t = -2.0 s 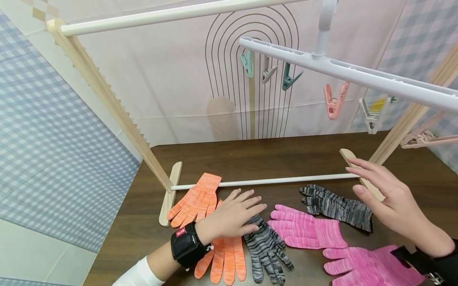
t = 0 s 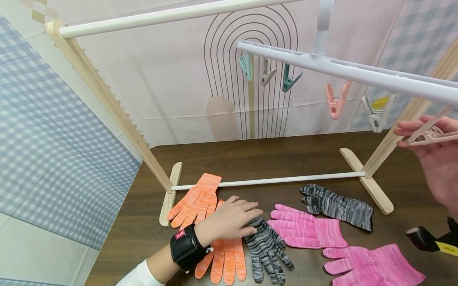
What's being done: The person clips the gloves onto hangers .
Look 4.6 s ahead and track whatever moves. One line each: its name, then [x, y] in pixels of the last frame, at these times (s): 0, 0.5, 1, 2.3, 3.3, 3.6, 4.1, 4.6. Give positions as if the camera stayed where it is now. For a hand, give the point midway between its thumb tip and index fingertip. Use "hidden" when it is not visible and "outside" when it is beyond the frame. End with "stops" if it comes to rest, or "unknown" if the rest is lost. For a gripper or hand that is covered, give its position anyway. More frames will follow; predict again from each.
right hand: [437, 125] [433, 117] [430, 119] [426, 127] [414, 141] [411, 142] [411, 144] [403, 146]

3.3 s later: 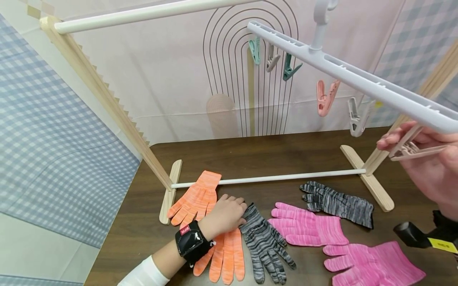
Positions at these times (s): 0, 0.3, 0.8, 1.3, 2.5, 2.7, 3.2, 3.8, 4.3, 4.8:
gray and black knit glove: [264, 241] [264, 242] [265, 241] [266, 237] [266, 216] [269, 211] [279, 204] [289, 201] [298, 197] [311, 195]
white plastic hanger with clips: [315, 58] [315, 58] [316, 57] [314, 57] [312, 57] [311, 57] [310, 56] stops
left hand: [248, 214] [250, 213] [254, 211] [263, 205] [268, 190] [273, 187] [285, 183] [295, 179] [302, 175] [314, 171]
right hand: [417, 138] [414, 140] [414, 142] [405, 143] [393, 150] [391, 151] [380, 148] [371, 140] [364, 140] [364, 140]

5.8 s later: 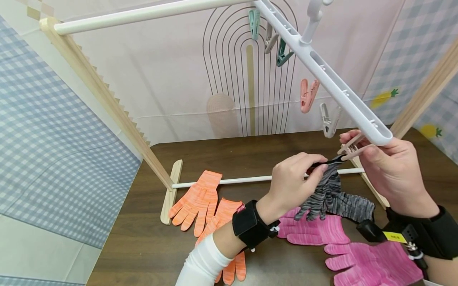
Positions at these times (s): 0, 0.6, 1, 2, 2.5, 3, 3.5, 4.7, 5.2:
gray and black knit glove: [326, 191] [331, 188] [328, 187] [327, 198] [334, 192] [382, 198] stops
left hand: [327, 163] [334, 160] [338, 159] [343, 160] [342, 163] [334, 161] [327, 159] [321, 170] [310, 171]
right hand: [358, 138] [357, 138] [357, 137] [359, 145] [366, 144] [375, 144] [382, 144] [397, 146] [414, 151]

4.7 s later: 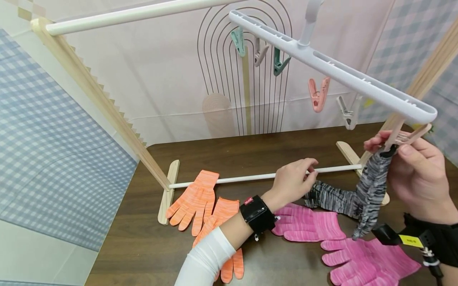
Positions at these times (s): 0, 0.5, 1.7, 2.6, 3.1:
left hand: [317, 167] [306, 168] [284, 166] [269, 162] [285, 160]
right hand: [390, 141] [406, 146] [420, 161] [420, 168] [413, 163]

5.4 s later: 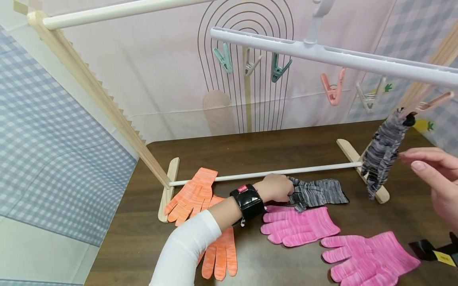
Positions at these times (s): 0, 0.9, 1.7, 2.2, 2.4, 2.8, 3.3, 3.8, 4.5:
gray and black knit glove: [315, 194] [291, 195] [281, 200] stops
pink knit glove: [300, 226] [295, 229] [292, 233] stops
left hand: [286, 196] [265, 204] [261, 210] [267, 195] [270, 191] [275, 189] [278, 189] [280, 191] [284, 191]
right hand: [408, 158] [400, 157] [383, 159] [370, 142] [370, 133] [382, 114] [379, 91] [376, 78] [364, 76]

